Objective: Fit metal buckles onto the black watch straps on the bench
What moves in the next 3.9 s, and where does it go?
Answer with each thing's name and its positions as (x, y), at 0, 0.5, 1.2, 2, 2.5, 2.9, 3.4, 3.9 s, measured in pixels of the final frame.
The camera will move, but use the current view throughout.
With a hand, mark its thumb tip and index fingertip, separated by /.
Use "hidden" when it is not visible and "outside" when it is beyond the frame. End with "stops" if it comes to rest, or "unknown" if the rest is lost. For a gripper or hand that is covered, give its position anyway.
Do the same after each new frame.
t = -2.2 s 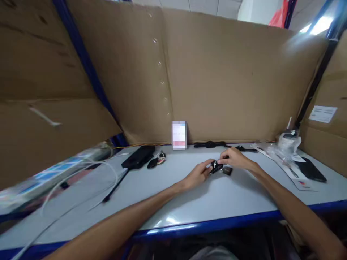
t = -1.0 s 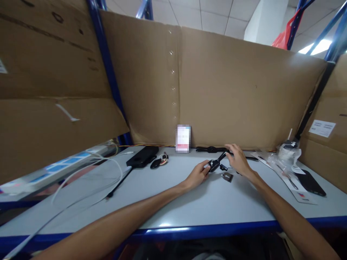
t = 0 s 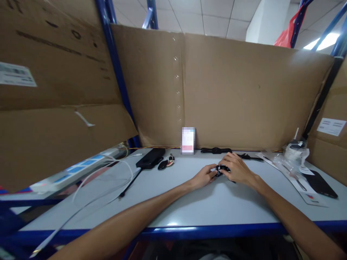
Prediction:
left hand: (221, 172)/(220, 173) (221, 173)/(220, 173) (221, 171)/(216, 176) (222, 177)/(213, 182) stops
right hand: (220, 170)/(218, 168) (219, 171)/(220, 169) (219, 169)/(219, 169) (224, 173)/(234, 181) (224, 175)/(232, 180) stops

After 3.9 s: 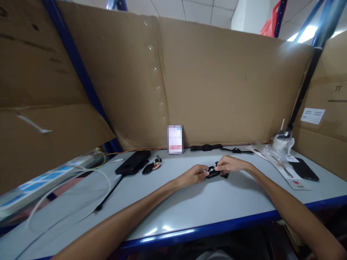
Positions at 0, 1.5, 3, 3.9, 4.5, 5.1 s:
black watch strap with buckle: (212, 172) (210, 175) (210, 174) (217, 174) (216, 171) (238, 153)
left hand: (213, 172)/(204, 178) (212, 174)/(204, 178) (214, 175)/(207, 180) (214, 176)/(210, 181) (213, 170)/(210, 174) (207, 166)/(202, 174)
right hand: (214, 171)/(224, 173) (215, 171)/(224, 175) (212, 167)/(223, 176) (211, 173)/(224, 178) (212, 168)/(224, 175) (239, 149)/(246, 159)

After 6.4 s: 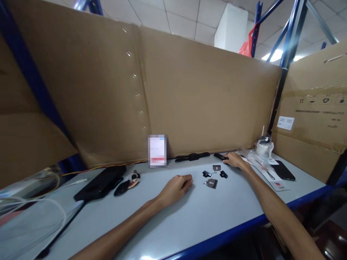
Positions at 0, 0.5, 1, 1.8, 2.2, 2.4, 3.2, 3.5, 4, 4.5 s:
black watch strap with buckle: (224, 162) (233, 165) stops
black watch strap: (193, 157) (193, 157) (192, 158) (186, 180) (183, 177) (178, 173) (185, 176) stops
left hand: (192, 181)/(188, 189) (192, 181)/(190, 189) (186, 172)/(187, 176) (186, 184)/(181, 183) (184, 180)/(179, 180) (186, 171)/(180, 176) (190, 176)/(187, 179) stops

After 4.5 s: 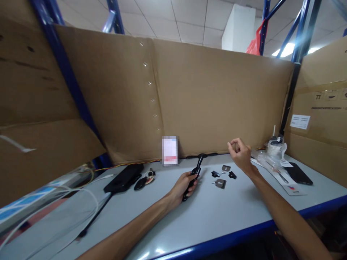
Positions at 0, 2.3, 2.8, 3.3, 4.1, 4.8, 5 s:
square metal buckle plate: (226, 168) (226, 168) (226, 168) (226, 168) (226, 168) (228, 160) (228, 160)

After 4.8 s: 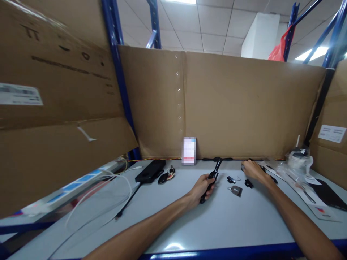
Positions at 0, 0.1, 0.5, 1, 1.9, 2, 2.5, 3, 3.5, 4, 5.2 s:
square metal buckle plate: (243, 168) (243, 167) (243, 166) (245, 155) (251, 154) (251, 154) (251, 154) (242, 159) (229, 173) (221, 174) (212, 172)
left hand: (217, 179)/(213, 181) (217, 180)/(213, 181) (217, 179)/(214, 180) (218, 179)/(214, 180) (217, 180)/(214, 181) (218, 180)/(214, 181) (217, 179)/(214, 180) (216, 178)/(214, 179) (216, 172)/(217, 176) (213, 169)/(213, 177) (215, 175)/(212, 179)

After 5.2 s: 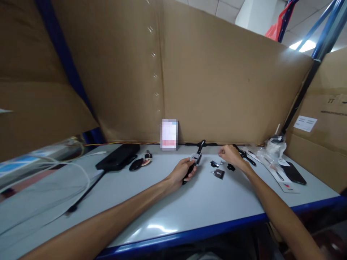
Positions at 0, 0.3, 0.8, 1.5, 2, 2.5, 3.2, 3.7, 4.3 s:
small black buckle clip: (215, 164) (213, 165) (213, 166) (207, 153) (200, 159) stops
right hand: (218, 155)/(218, 155) (213, 166)/(216, 165) (211, 166)/(217, 166) (204, 155)/(207, 155) (201, 155)/(207, 154) (203, 159)/(204, 162) (204, 159)/(205, 162) (211, 155)/(208, 157) (233, 154)/(230, 157)

